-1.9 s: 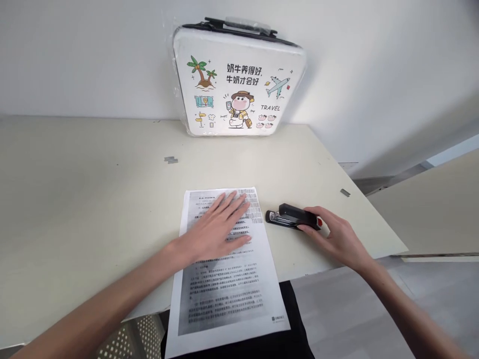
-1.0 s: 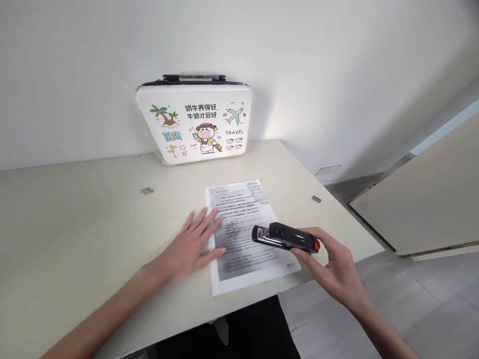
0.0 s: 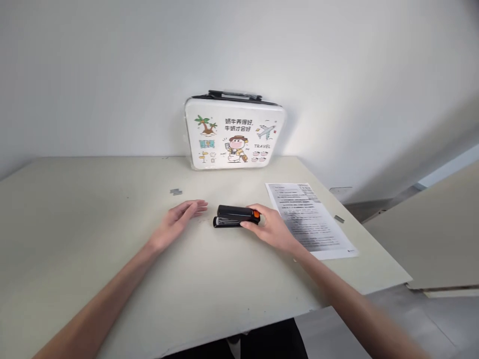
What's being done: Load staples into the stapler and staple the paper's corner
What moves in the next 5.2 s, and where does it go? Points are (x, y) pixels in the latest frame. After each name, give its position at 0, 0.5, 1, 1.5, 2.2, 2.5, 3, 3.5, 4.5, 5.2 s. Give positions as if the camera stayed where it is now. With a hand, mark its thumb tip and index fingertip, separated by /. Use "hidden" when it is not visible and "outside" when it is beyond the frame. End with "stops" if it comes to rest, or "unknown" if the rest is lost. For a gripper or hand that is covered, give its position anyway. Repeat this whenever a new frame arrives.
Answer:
black stapler with orange button: (236, 216) (225, 215) (224, 216) (226, 214) (224, 213) (228, 211) (204, 202) (182, 195) stops
small strip of staples: hidden hidden hidden (190, 209) (179, 219) (181, 222) (184, 226) (188, 232) (345, 208) (342, 213)
left hand: (198, 204)/(206, 205) (193, 201)/(200, 204) (184, 199)/(190, 202) (181, 201)/(196, 203) (184, 208)/(190, 203) (204, 221)/(211, 209) (190, 212)/(192, 218) (181, 211)/(197, 208) (206, 208)/(221, 213) (203, 206)/(214, 208)
right hand: (242, 223)/(244, 215) (231, 218)/(232, 211) (241, 207)/(235, 207) (237, 217)/(233, 212) (244, 219)/(231, 215) (242, 217)/(236, 211) (206, 206)/(212, 201) (186, 225)/(183, 209) (343, 209)/(337, 204) (331, 250)/(322, 231)

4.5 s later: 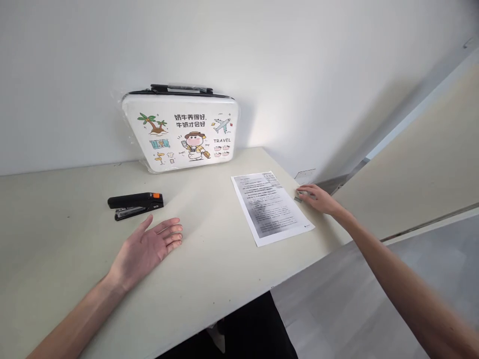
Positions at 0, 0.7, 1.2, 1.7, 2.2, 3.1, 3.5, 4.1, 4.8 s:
black stapler with orange button: (136, 204) (136, 204) (136, 204) (136, 204) (136, 204) (136, 204) (136, 204) (136, 204) (214, 218)
printed paper sheets: (269, 205) (268, 206) (242, 224) (177, 275) (135, 299) (120, 301) stops
left hand: (160, 218)/(178, 220) (157, 216)/(171, 216) (179, 228)/(183, 229) (190, 255)/(194, 229) (150, 275)/(157, 240) (122, 257)/(114, 251) (122, 255)/(113, 251) (127, 212)/(125, 199) (215, 220)/(209, 212)
right hand: (301, 194)/(297, 190) (290, 235)/(282, 219) (264, 258)/(255, 236) (210, 321)/(192, 301) (234, 227)/(233, 236) (213, 200)/(216, 205) (213, 200)/(215, 206) (215, 200)/(214, 206) (229, 188)/(226, 193)

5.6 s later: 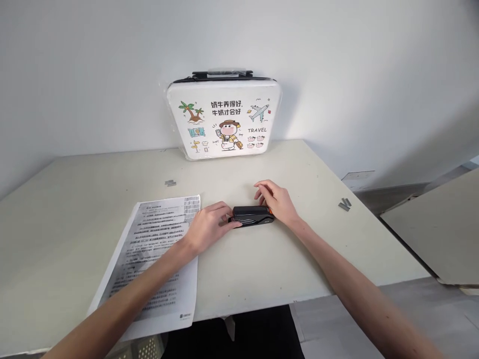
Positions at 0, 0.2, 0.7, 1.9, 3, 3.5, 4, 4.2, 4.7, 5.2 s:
black stapler with orange button: (251, 215) (253, 215) (252, 219) (252, 217) (251, 220) (249, 223) (244, 227) stops
printed paper sheets: (156, 259) (156, 259) (156, 259) (156, 259) (156, 259) (156, 259) (156, 276) (168, 277) (189, 278) (200, 286)
small strip of staples: (172, 184) (172, 184) (172, 184) (206, 211) (225, 232) hidden hidden hidden hidden hidden
left hand: (243, 221)/(232, 223) (234, 223)/(227, 221) (160, 190)/(160, 185) (209, 213)/(215, 210) (221, 237)/(226, 231) (238, 233)/(234, 224) (178, 347)/(191, 294) (176, 334)/(210, 300) (197, 337)/(233, 295) (216, 296)/(224, 258)
right hand: (259, 185)/(255, 189) (258, 185)/(255, 192) (256, 188)/(255, 194) (257, 187)/(256, 193) (258, 183)/(249, 195) (254, 187)/(244, 200) (242, 206)/(242, 217) (241, 206)/(241, 218) (241, 207)/(241, 218) (235, 206)/(235, 212)

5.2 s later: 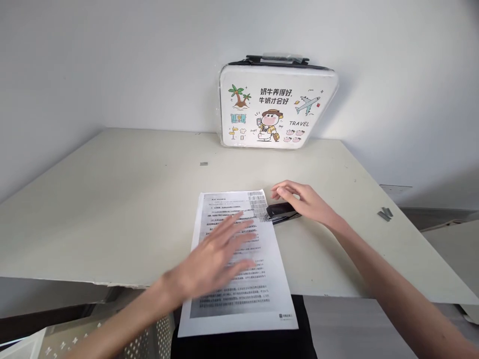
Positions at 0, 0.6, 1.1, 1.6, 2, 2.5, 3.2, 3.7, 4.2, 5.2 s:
black stapler with orange button: (283, 212) (271, 213) (268, 214) (268, 214) (269, 213) (286, 212) (275, 215) (305, 212) (374, 223) (267, 197)
printed paper sheets: (236, 256) (242, 260) (245, 261) (245, 260) (244, 259) (242, 259) (240, 257) (232, 253) (285, 217) (323, 210)
left hand: (255, 266)/(262, 236) (271, 234)/(270, 200) (271, 233)/(270, 201) (272, 233)/(269, 203) (271, 232)/(268, 201) (270, 232)/(270, 202) (266, 231)/(266, 201) (213, 245)/(221, 211) (270, 212)/(273, 190) (204, 184)/(205, 180)
right hand: (276, 190)/(271, 197) (259, 195)/(249, 195) (259, 197)/(250, 196) (259, 198)/(251, 198) (259, 200)/(250, 195) (260, 201)/(250, 193) (261, 198)/(251, 200) (307, 217)/(308, 209) (374, 232)/(366, 224) (267, 203)/(269, 196)

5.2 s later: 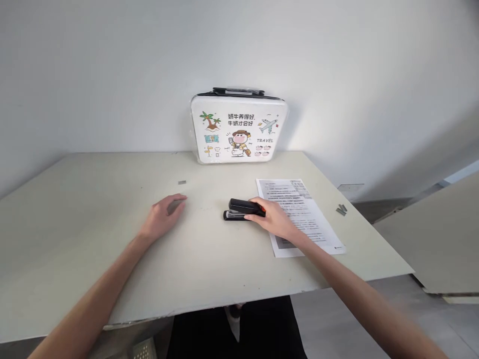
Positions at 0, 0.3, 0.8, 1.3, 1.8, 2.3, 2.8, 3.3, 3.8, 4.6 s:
black stapler with orange button: (244, 210) (234, 211) (234, 211) (234, 210) (225, 218) (239, 208) (209, 191) (182, 190) (186, 185) (186, 185)
small strip of staples: hidden hidden hidden hidden (199, 212) (194, 213) (188, 214) (182, 215) (256, 211) (348, 223)
left hand: (185, 205)/(186, 200) (182, 204)/(183, 199) (204, 197)/(206, 199) (195, 193)/(200, 199) (193, 200)/(208, 203) (198, 212)/(205, 197) (184, 205)/(188, 201) (175, 200)/(188, 197) (192, 196)/(209, 202) (176, 259)/(179, 250)
right hand: (246, 216)/(247, 209) (234, 215)/(235, 207) (250, 196)/(243, 200) (237, 214)/(238, 208) (232, 223)/(222, 229) (246, 214)/(241, 210) (205, 196)/(213, 190) (186, 192)/(186, 184) (254, 217)/(253, 210) (319, 239)/(311, 224)

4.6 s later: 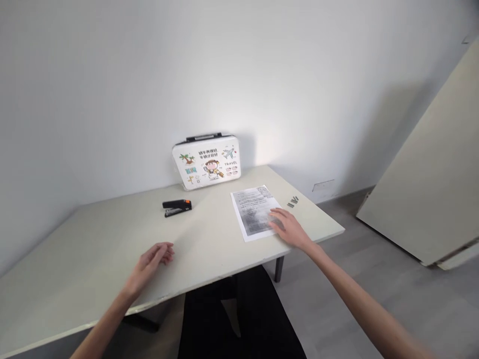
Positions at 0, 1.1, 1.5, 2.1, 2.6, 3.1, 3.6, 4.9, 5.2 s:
black stapler with orange button: (177, 207) (177, 207) (176, 213) (192, 212) (240, 239) (240, 240) (240, 239) (241, 234) (241, 235)
printed paper sheets: (258, 211) (186, 255) (178, 256) stops
small strip of staples: (174, 212) (174, 212) (174, 212) (174, 212) (174, 212) (174, 212) (174, 212) (215, 228) (220, 239)
left hand: (168, 249)/(172, 250) (173, 275)/(176, 256) (168, 216)/(169, 207) (188, 213)/(186, 208) (236, 246)/(234, 236) (230, 248)/(224, 249) (190, 230)/(188, 227) (214, 231)/(218, 229) (218, 239)/(221, 239)
right hand: (272, 225)/(267, 217) (230, 245)/(225, 234) (244, 237)/(242, 234) (247, 236)/(244, 233) (254, 227)/(250, 227) (252, 228)/(246, 227) (242, 241)/(245, 233) stops

